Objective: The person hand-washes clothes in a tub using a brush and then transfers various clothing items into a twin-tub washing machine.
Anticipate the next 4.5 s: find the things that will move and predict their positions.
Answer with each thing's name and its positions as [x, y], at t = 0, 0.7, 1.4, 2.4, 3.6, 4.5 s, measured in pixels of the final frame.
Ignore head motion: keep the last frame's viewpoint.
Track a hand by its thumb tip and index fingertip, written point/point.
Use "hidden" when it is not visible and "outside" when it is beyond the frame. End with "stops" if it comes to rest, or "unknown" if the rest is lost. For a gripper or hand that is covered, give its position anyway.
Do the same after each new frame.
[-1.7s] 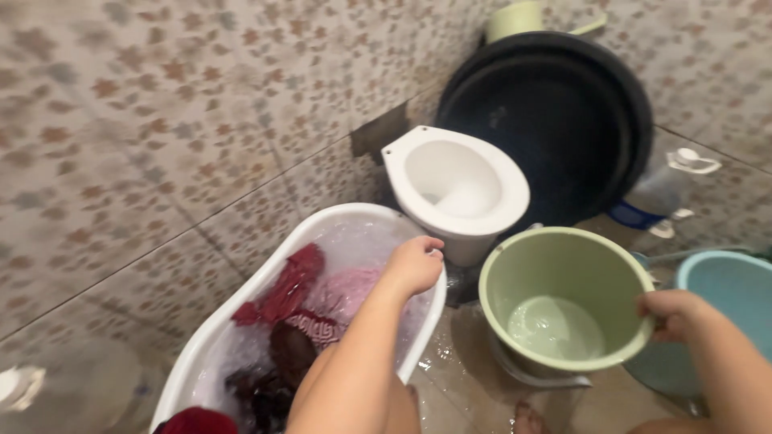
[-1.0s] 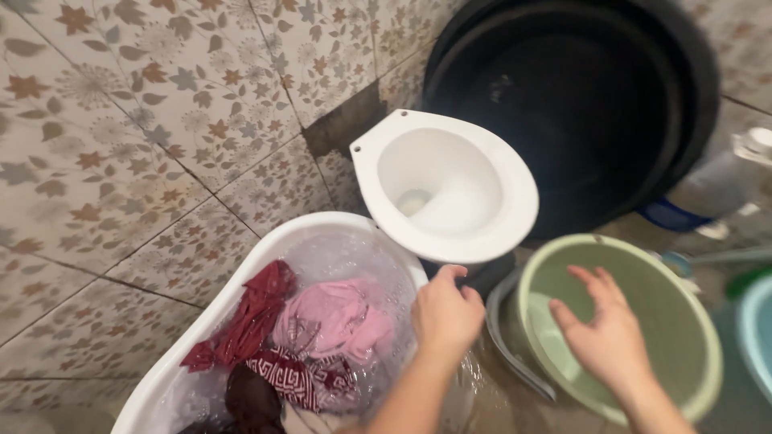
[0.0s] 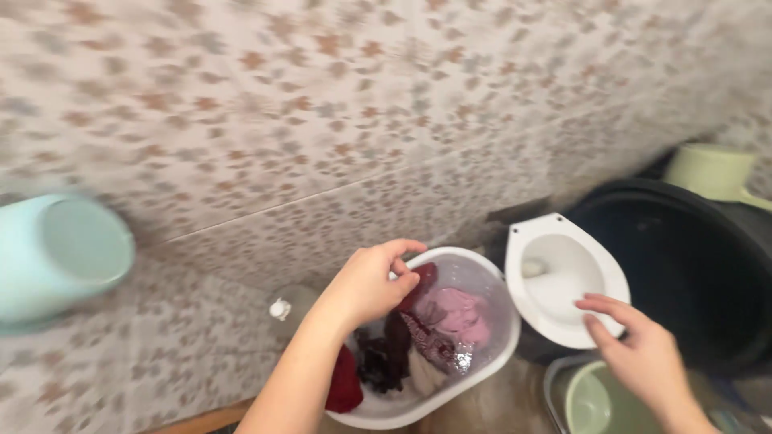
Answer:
left hand: [412, 282]/[419, 251] [280, 424]/[279, 387] outside outside outside outside
right hand: [589, 320]/[583, 304] [470, 258]/[459, 246] [314, 424]/[292, 421] outside unknown

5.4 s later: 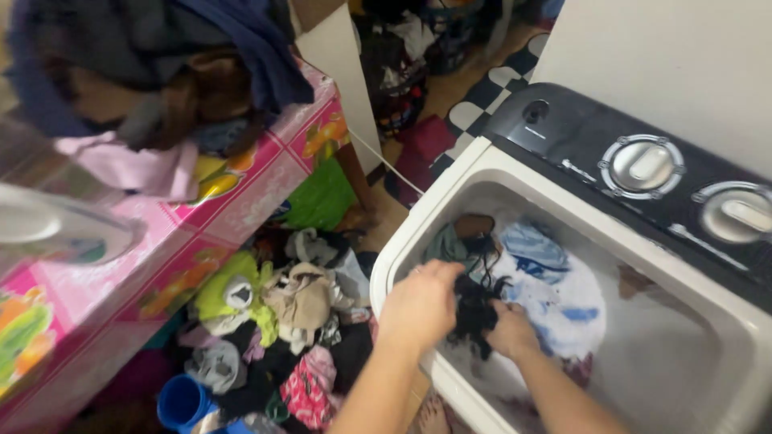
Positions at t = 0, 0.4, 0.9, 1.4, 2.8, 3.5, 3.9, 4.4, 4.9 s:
small black garment: [474, 311] [463, 330] [610, 300] [684, 335] outside hidden hidden hidden hidden
bright blue garment: [549, 310] [549, 310] [549, 310] [549, 310] [549, 310] [549, 310] [531, 311] [516, 329] [673, 265]
left hand: [443, 292]/[454, 268] [457, 277]/[448, 258] [641, 367]/[587, 262] [741, 364]/[723, 307] outside [711, 248]/[677, 247] [449, 287]/[467, 272] [462, 304]/[465, 274] [627, 269]/[612, 236]
right hand: [479, 341]/[488, 311] [480, 350]/[483, 334] [653, 283]/[637, 259] [742, 277]/[676, 294] outside [739, 284]/[698, 277] [509, 313]/[525, 300] [517, 322]/[520, 329] outside/[726, 250]

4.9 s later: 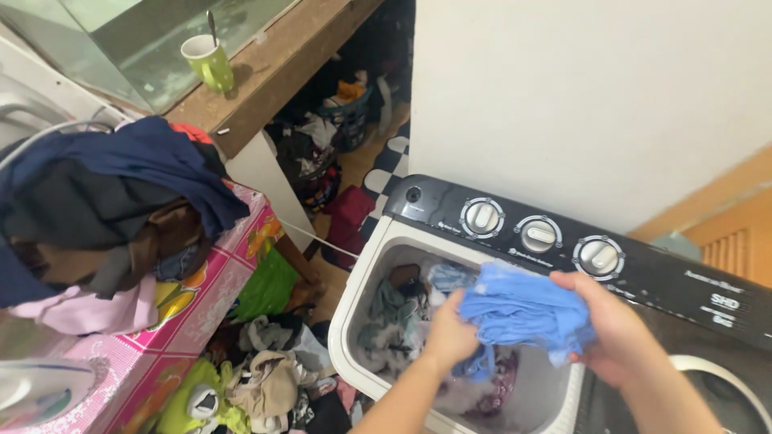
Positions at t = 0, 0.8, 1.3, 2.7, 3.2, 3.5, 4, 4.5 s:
bright blue garment: [525, 313] [486, 329] [511, 312] outside hidden hidden hidden hidden
gray-green garment: [388, 307] [388, 307] [388, 307] [388, 307] [388, 307] [388, 307] [415, 333] [415, 334]
left hand: [496, 323]/[487, 298] [474, 287]/[495, 301] [514, 287]/[514, 272] [722, 259]/[623, 252] [589, 280]/[542, 287] [438, 321]/[437, 318] [389, 353]/[395, 346] [396, 380]/[383, 316]
right hand: [563, 285]/[542, 301] [522, 311]/[493, 302] [551, 282]/[520, 277] outside outside/[762, 236] [479, 319]/[473, 319] [423, 358]/[422, 339] [422, 327]/[424, 327]

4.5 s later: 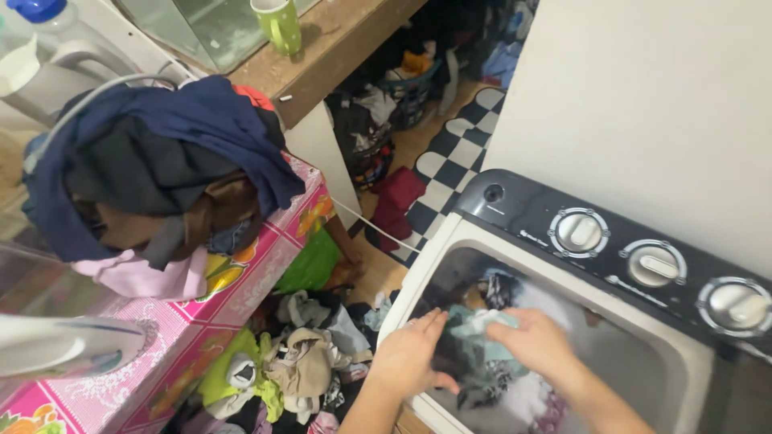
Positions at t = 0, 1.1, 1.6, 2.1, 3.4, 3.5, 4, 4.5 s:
gray-green garment: [482, 338] outside [763, 378] outside outside hidden hidden hidden
left hand: [459, 391]/[445, 313] [608, 323]/[621, 312] [571, 324]/[567, 262] [567, 277]/[614, 320] [757, 274]/[750, 330] outside outside [645, 323]/[652, 304]
right hand: [490, 330]/[489, 329] [678, 318]/[613, 305] [646, 316]/[602, 307] [666, 354]/[668, 332] outside outside outside outside

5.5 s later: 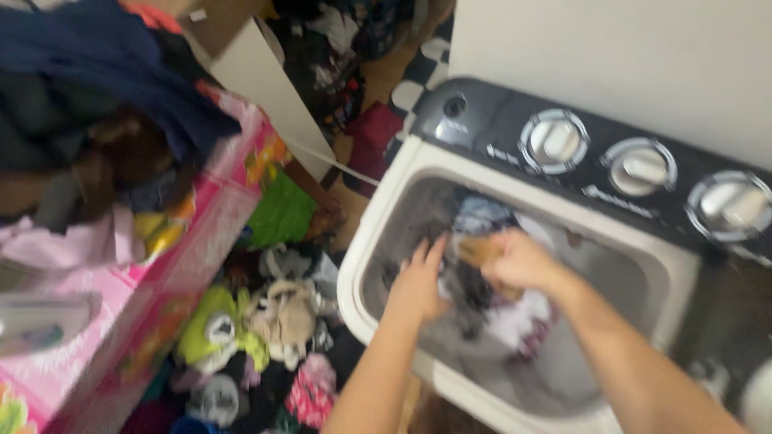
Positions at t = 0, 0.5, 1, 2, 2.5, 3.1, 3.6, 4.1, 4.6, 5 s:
mustard brown garment: [489, 259] [557, 263] [557, 285] [655, 327] outside hidden hidden hidden hidden hidden
black and white patterned garment: [468, 304] [468, 304] [468, 304] [468, 304] [468, 304] [468, 304] [468, 304] [487, 356] [599, 317] [605, 293]
left hand: [452, 308]/[443, 242] [563, 273]/[543, 229] [535, 244]/[517, 216] [631, 253]/[675, 277] outside outside [406, 333]/[420, 310] [421, 342]/[418, 324] [535, 393]/[500, 265] [538, 270]/[517, 229]
right hand: [489, 272]/[481, 265] [652, 271]/[619, 246] [606, 223]/[549, 224] [712, 309]/[728, 303] outside outside [510, 315]/[503, 289] [487, 346]/[493, 350] [705, 335]/[623, 301] [749, 330]/[692, 299]

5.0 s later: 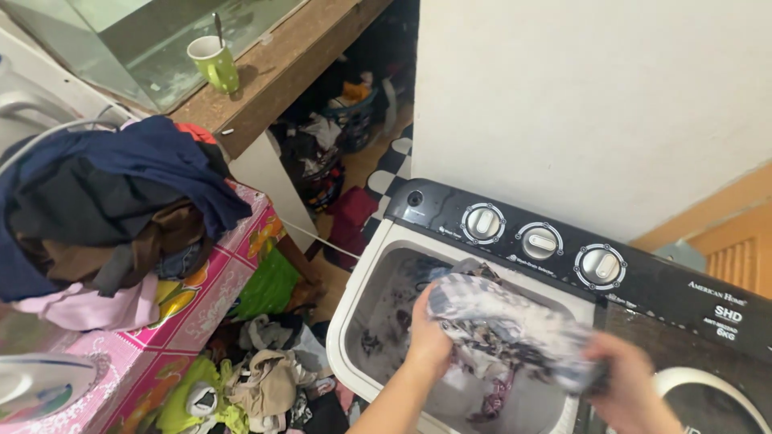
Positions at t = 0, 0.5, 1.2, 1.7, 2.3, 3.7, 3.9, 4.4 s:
black and white patterned garment: [507, 328] [491, 364] [458, 330] [478, 331] [472, 318] [482, 328] [471, 345] [525, 330]
left hand: [464, 312]/[452, 283] [482, 338]/[477, 303] [454, 289]/[452, 259] [470, 282]/[470, 252] [453, 286]/[458, 263] [536, 280]/[521, 303] [543, 302]/[517, 315] [539, 288]/[516, 318]
right hand: [595, 353]/[570, 336] [505, 334]/[468, 325] [538, 322]/[491, 316] [542, 326]/[487, 312] [546, 293]/[490, 296] [503, 396]/[492, 363] [491, 411]/[483, 381] [589, 355]/[593, 319]

